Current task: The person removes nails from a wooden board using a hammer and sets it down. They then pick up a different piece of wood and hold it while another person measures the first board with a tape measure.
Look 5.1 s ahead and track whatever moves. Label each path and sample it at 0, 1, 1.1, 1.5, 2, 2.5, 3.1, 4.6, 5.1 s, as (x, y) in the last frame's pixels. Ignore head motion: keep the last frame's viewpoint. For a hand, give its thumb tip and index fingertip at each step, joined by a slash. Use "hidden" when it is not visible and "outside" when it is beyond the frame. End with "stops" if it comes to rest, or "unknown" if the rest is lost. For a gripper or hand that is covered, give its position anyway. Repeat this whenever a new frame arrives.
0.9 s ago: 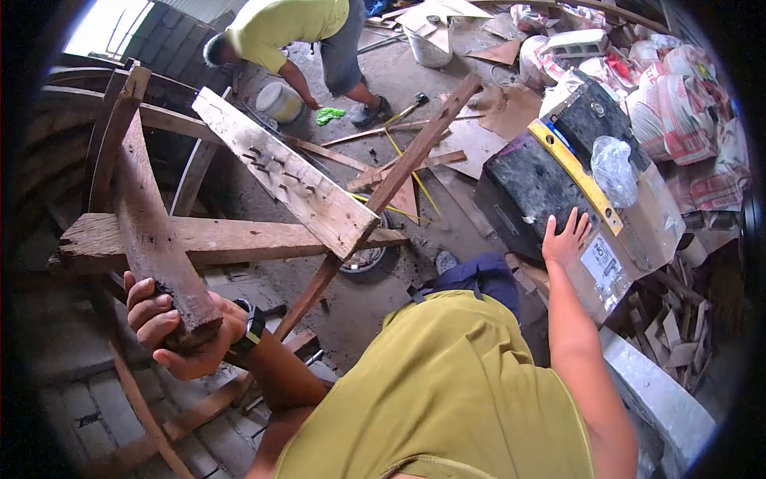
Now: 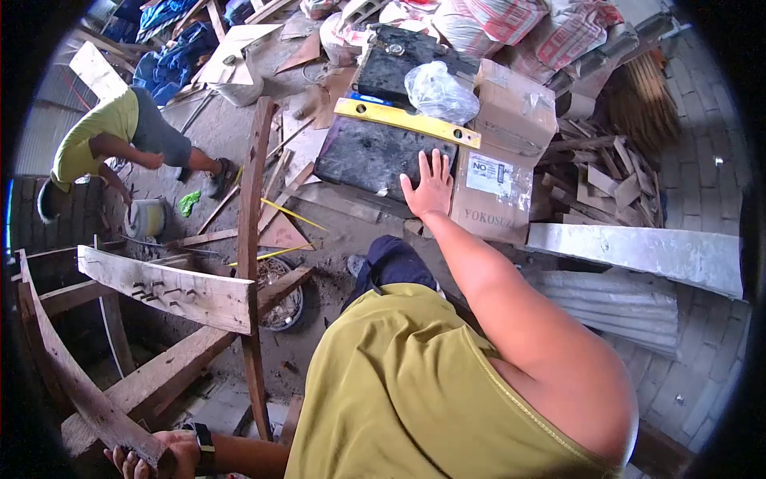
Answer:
long brown wooden plank: (69, 377) (82, 391) (82, 389) (96, 408) (100, 407) (87, 396) (83, 392) (89, 406) (95, 420)
left hand: outside/(132, 453) outside/(140, 464) outside/(140, 465) outside/(145, 467) outside/(145, 469) outside/(138, 462) outside/(136, 461) outside/(147, 465) outside/(146, 460)

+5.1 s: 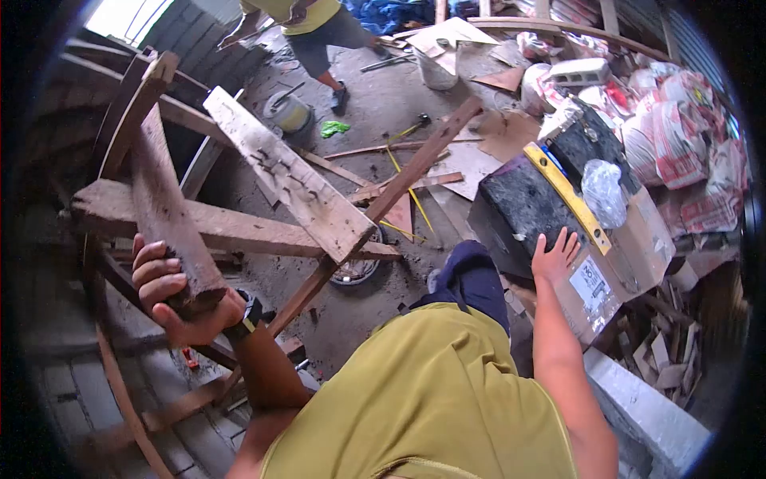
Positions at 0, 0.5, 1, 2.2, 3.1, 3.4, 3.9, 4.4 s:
long brown wooden plank: (162, 204) (151, 177) (157, 164) (155, 136) (158, 151) (151, 168) (148, 191) (154, 195)
left hand: (160, 312)/(178, 280) (148, 306)/(193, 309) (139, 297)/(180, 309) (136, 305)/(185, 317) (140, 302)/(184, 322) (149, 303)/(186, 318) (166, 312)/(194, 313) (165, 315)/(194, 320)
right hand: (543, 236)/(566, 227) (526, 251)/(547, 225) (526, 256)/(543, 223) (526, 255)/(542, 221) (525, 256)/(541, 222) (526, 256)/(541, 220) (520, 241)/(543, 213) unknown

